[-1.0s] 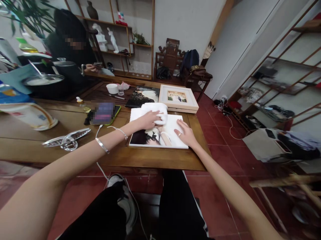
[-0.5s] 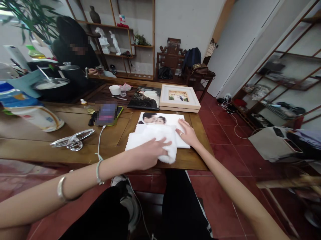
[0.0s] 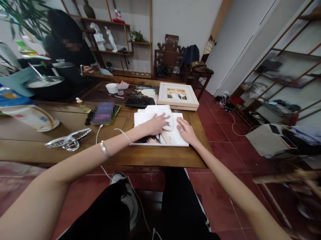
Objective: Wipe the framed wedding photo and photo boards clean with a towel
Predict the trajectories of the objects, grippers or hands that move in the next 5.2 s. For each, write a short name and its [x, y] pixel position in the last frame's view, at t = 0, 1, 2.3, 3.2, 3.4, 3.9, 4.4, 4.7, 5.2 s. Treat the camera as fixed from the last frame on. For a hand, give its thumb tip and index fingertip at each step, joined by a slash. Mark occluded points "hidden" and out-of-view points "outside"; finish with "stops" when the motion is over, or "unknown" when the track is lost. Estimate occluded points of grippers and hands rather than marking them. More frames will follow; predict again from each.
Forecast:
white towel: [153, 119] [159, 139] [152, 123] [143, 113] [139, 121] [138, 122] [132, 126] [137, 133] [140, 121]
left hand: [159, 128]/[168, 128] [170, 154]/[176, 151] [163, 123]/[167, 123] [142, 122]/[151, 123] [141, 130]/[152, 130] [141, 131]/[152, 129] [137, 135]/[147, 133] [141, 148]/[152, 146] [142, 129]/[152, 129]

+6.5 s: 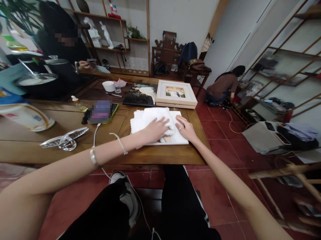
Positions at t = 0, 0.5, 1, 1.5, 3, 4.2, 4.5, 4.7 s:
white towel: [152, 123] [156, 135] [156, 114] [158, 126] [138, 115] [146, 116] [148, 139] [152, 120]
left hand: [164, 133]/[168, 130] [167, 145]/[170, 144] [165, 123]/[169, 120] [169, 138]/[173, 134] [137, 124]/[146, 125] [148, 125]/[158, 127] [149, 148]/[163, 151] [155, 131]/[165, 132]

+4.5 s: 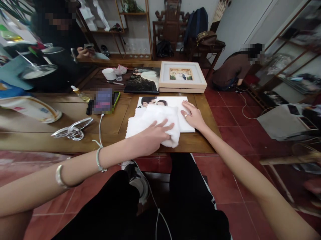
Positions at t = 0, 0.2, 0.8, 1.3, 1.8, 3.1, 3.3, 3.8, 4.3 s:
white towel: [153, 127] [156, 108] [160, 130] [172, 97] [156, 98] [160, 106] [159, 124] [160, 99] [158, 128]
left hand: [155, 137]/[169, 140] [160, 119]/[171, 119] [167, 141]/[175, 142] [179, 96]/[183, 99] [161, 107]/[165, 108] [168, 119]/[176, 116] [167, 139]/[175, 136] [166, 108]/[175, 105] [162, 143]/[172, 144]

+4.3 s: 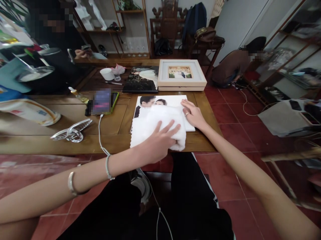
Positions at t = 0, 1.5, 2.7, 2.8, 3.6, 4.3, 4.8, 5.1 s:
white towel: [158, 128] [149, 107] [150, 129] [148, 113] [135, 137] [144, 113] [150, 104] [153, 107]
left hand: [162, 143]/[172, 143] [153, 119]/[164, 118] [152, 142]/[164, 142] [151, 127]/[163, 126] [139, 152]/[148, 153] [147, 127]/[159, 125] [155, 115]/[166, 113] [160, 120]/[170, 117]

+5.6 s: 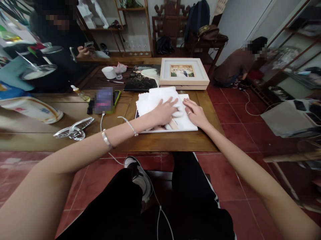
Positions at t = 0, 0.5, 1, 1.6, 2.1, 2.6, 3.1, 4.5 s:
white towel: [160, 104] [164, 117] [164, 99] [165, 122] [174, 94] [138, 102] [138, 123] [141, 98]
left hand: [167, 114]/[176, 111] [173, 131]/[181, 128] [174, 110]/[181, 105] [173, 137]/[183, 135] [181, 100]/[183, 102] [138, 114]/[149, 113] [139, 138]/[155, 134] [144, 108]/[155, 106]
right hand: [186, 109]/[180, 101] [186, 108]/[180, 101] [189, 102]/[184, 96] [185, 107]/[182, 99] [184, 110]/[181, 100] stops

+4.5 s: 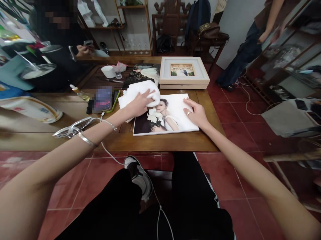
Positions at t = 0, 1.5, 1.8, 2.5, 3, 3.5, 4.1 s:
white towel: [140, 97] [156, 110] [156, 102] [164, 99] [163, 132] [173, 93] [136, 108]
left hand: [143, 107]/[155, 105] [160, 121]/[173, 120] [162, 112]/[172, 110] [173, 110]/[181, 107] [174, 146]/[181, 144] [184, 97]/[184, 101] [134, 121]/[146, 121]
right hand: [184, 110]/[182, 100] [184, 110]/[181, 100] [185, 110]/[181, 100] [190, 102]/[184, 97] [184, 107]/[179, 101] [184, 109]/[179, 103] [184, 109]/[179, 102]

